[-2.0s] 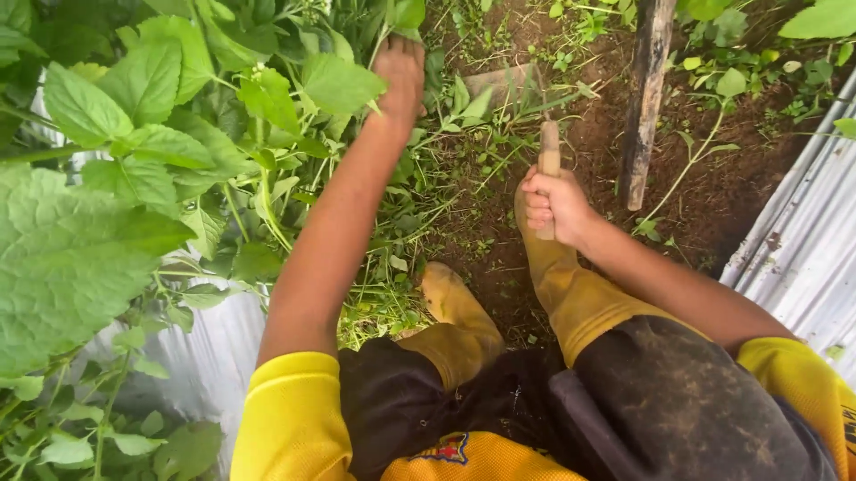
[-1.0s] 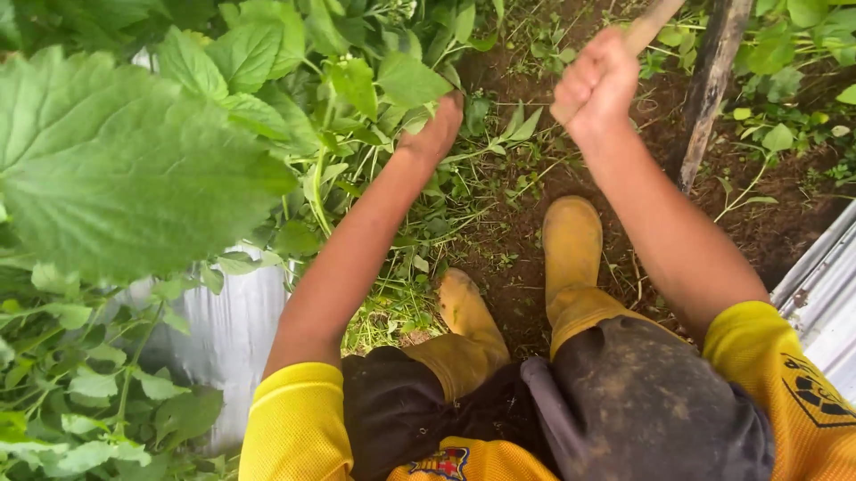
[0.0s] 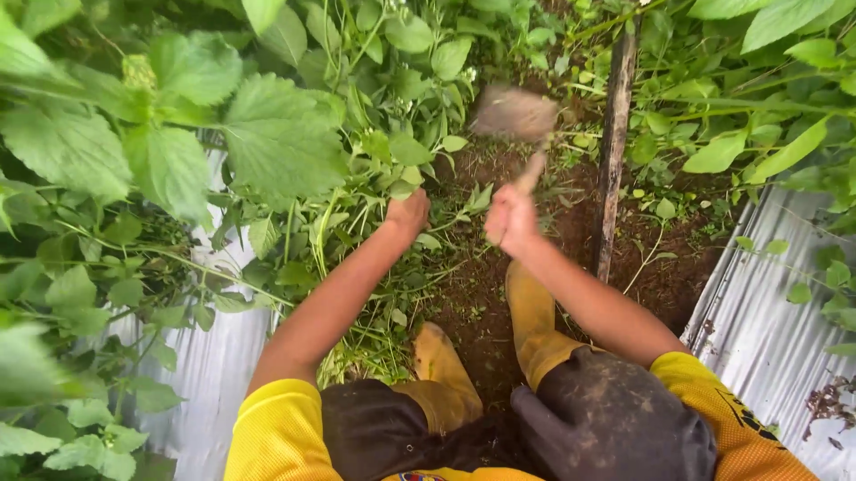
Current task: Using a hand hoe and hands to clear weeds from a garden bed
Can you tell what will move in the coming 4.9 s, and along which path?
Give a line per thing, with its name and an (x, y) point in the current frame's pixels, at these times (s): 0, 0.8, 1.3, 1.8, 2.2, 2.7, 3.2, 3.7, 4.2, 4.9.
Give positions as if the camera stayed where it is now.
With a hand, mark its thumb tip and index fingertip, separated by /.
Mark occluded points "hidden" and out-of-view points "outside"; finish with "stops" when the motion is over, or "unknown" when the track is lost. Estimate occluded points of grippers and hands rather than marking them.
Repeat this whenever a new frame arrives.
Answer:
hand hoe with wooden handle: (538, 158) (527, 148) (497, 213) (522, 227) (577, 191) (560, 193) (546, 207) (543, 215) (501, 231) (510, 232)
bunch of tall leafy weeds: (395, 154) (379, 169) (368, 179) (382, 185) (394, 210) (387, 215) (385, 217) (374, 214) (377, 206) (417, 198)
left hand: (408, 205)/(408, 208) (403, 218)/(404, 229) (385, 224)/(382, 237) (413, 222)/(425, 202) (473, 267)/(468, 203) (450, 265)/(441, 252) (443, 273)/(426, 264) (410, 249)/(384, 251) (422, 251)/(415, 236) (443, 139)/(408, 99)
right hand: (496, 198)/(503, 192) (495, 192)/(501, 190) (490, 248)/(490, 240) (507, 274)/(515, 267) (538, 231)/(549, 227) (532, 236)/(541, 229) (528, 258)/(532, 251) (526, 265)/(531, 256) (493, 281)/(499, 274) (502, 281)/(505, 272)

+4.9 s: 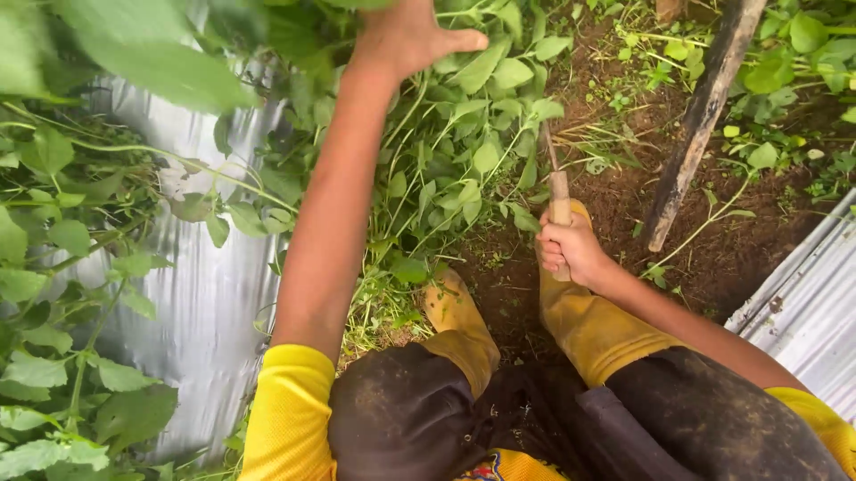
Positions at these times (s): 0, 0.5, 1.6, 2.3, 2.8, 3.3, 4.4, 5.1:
hand hoe with wooden handle: (558, 178) (701, 185) (539, 44) (548, 9) (507, 99) (434, 100) outside (440, 112)
bunch of tall leafy weeds: (448, 127) (487, 146) (481, 149) (467, 161) (461, 204) (462, 222) (432, 203) (438, 206)
left hand: (496, 43)/outside (446, 120)/(497, 94) (430, 132)/(485, 110) (433, 160)/(474, 132) (434, 192)/(443, 188) (456, 231)/(475, 206) (412, 155)/(372, 165) (412, 167)/(383, 174)
right hand: (537, 236)/(543, 227) (651, 255)/(660, 259) (536, 113)/(536, 95) (522, 92)/(521, 79) (499, 161)/(503, 151) (440, 152)/(442, 145) (462, 47)/(493, 19) (462, 98)/(458, 140)

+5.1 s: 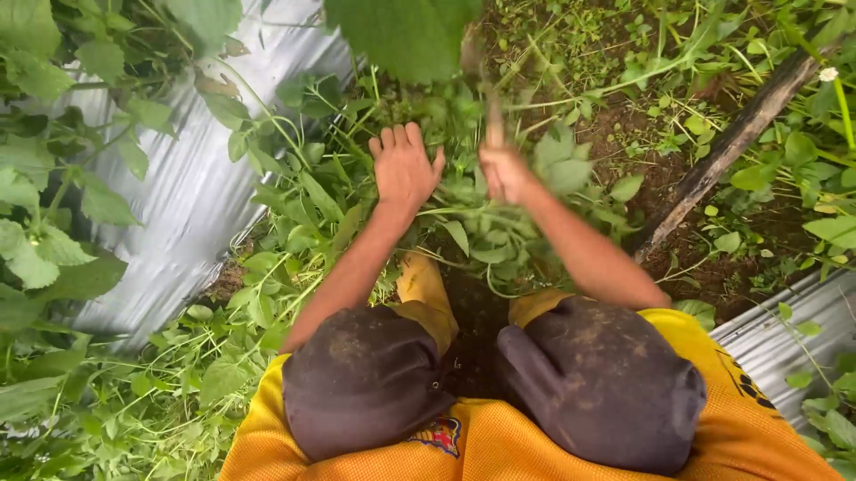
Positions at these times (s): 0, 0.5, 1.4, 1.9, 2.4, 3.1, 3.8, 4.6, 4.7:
hand hoe with wooden handle: (494, 107) (604, 61) (468, 83) (510, 106) (531, 62) (587, 79) (661, 85) (650, 86) (632, 83)
bunch of tall leafy weeds: (448, 194) (451, 205) (437, 213) (428, 212) (433, 217) (442, 211) (455, 207) (350, 254) (309, 283)
left hand: (443, 148)/(414, 145) (443, 164)/(415, 155) (450, 193)/(432, 177) (384, 103)/(353, 72) (401, 116)/(406, 114) (487, 164)/(475, 114) (479, 181)/(491, 136) (344, 288)/(343, 259) (338, 299)/(338, 269)
right hand: (517, 102)/(499, 138) (530, 103)/(530, 110) (458, 143)/(469, 143) (482, 158)/(487, 157) (482, 118)/(492, 121) (536, 136)/(542, 134) (587, 136)/(603, 144) (575, 137)/(591, 140) (565, 139)/(581, 141)

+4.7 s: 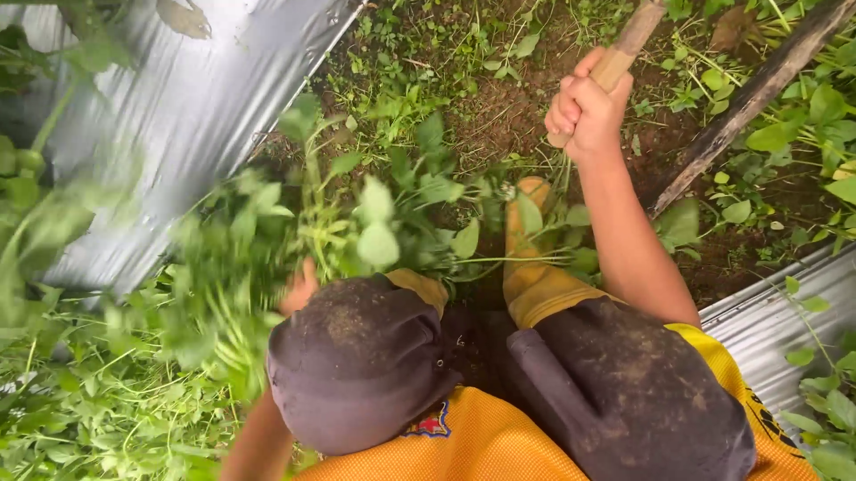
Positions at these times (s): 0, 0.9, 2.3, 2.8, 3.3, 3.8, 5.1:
hand hoe with wooden handle: (645, 19) (610, 27) (623, 51) (508, 77) (527, 82) (598, 72) (495, 105)
bunch of tall leafy weeds: (294, 247) (194, 301) stops
handful of small weeds: hidden (417, 83) (413, 119) (399, 112) (398, 118) (396, 120) (372, 59)
left hand: (323, 262)/(323, 231) (452, 115)/(418, 75) (409, 128)/(407, 150) (410, 140)/(403, 154) (416, 141)/(406, 155) (417, 134)/(404, 152) (399, 87)/(378, 46)
right hand: (567, 87)/(584, 88) (543, 74)/(559, 78) (554, 62)/(565, 86) (470, 136)/(476, 128) (485, 135)/(496, 135) (525, 94)/(535, 118) (462, 153)/(480, 157)

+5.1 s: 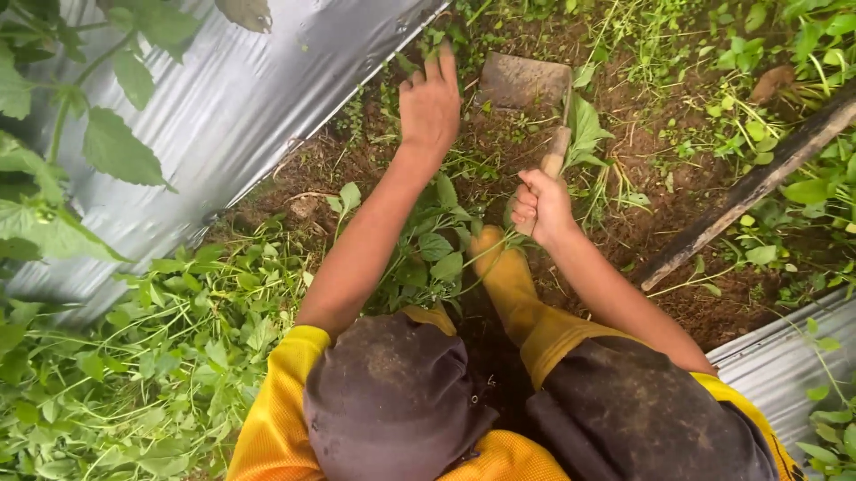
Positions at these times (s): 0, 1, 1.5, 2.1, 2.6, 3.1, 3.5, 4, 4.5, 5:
hand hoe with wooden handle: (562, 132) (629, 84) (579, 99) (622, 79) (543, 105) (558, 102) (538, 101) (493, 112) (464, 116) (473, 99)
handful of small weeds: (428, 67) (420, 78) (441, 98) (391, 114) (404, 87) (414, 109) (429, 152) (406, 148) (417, 159) (418, 171)
left hand: (451, 99)/(438, 55) (452, 86)/(440, 97) (445, 110)/(437, 114) (416, 134)/(395, 112) (435, 75)/(411, 79) (421, 117)/(415, 131) (438, 167)/(428, 177) (401, 107)/(380, 102) (432, 181)/(418, 180) (435, 191)/(422, 201)
right hand: (520, 177)/(538, 183) (564, 124)/(571, 126) (533, 151)/(540, 148) (539, 125)/(552, 123) (505, 155)/(505, 148) (520, 127)/(521, 126) (511, 139)/(513, 139) (488, 155)/(493, 159) (478, 139)/(483, 140) (476, 134)/(478, 135)

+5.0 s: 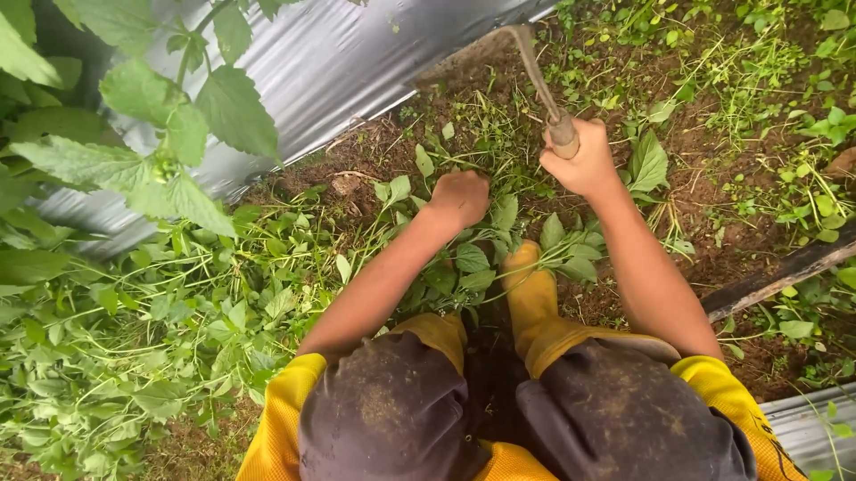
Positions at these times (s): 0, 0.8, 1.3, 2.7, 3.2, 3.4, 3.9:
hand hoe with wooden handle: (552, 112) (638, 122) (599, 155) (548, 152) (716, 154) (557, 204) (575, 225)
handful of small weeds: (471, 171) (473, 175) (475, 173) (489, 164) (487, 173) (485, 189) (491, 197)
left hand: (483, 194)/(468, 201) (465, 202)/(465, 205) (476, 205)/(462, 210) (523, 181)/(523, 173) (491, 196)/(498, 192) (484, 208)/(491, 208) (483, 213)/(484, 211)
right hand: (546, 148)/(549, 150) (575, 158)/(580, 163) (579, 204)/(578, 195) (533, 210)/(532, 206) (635, 178)/(643, 185) (535, 251)/(540, 243) (549, 267)/(556, 265)

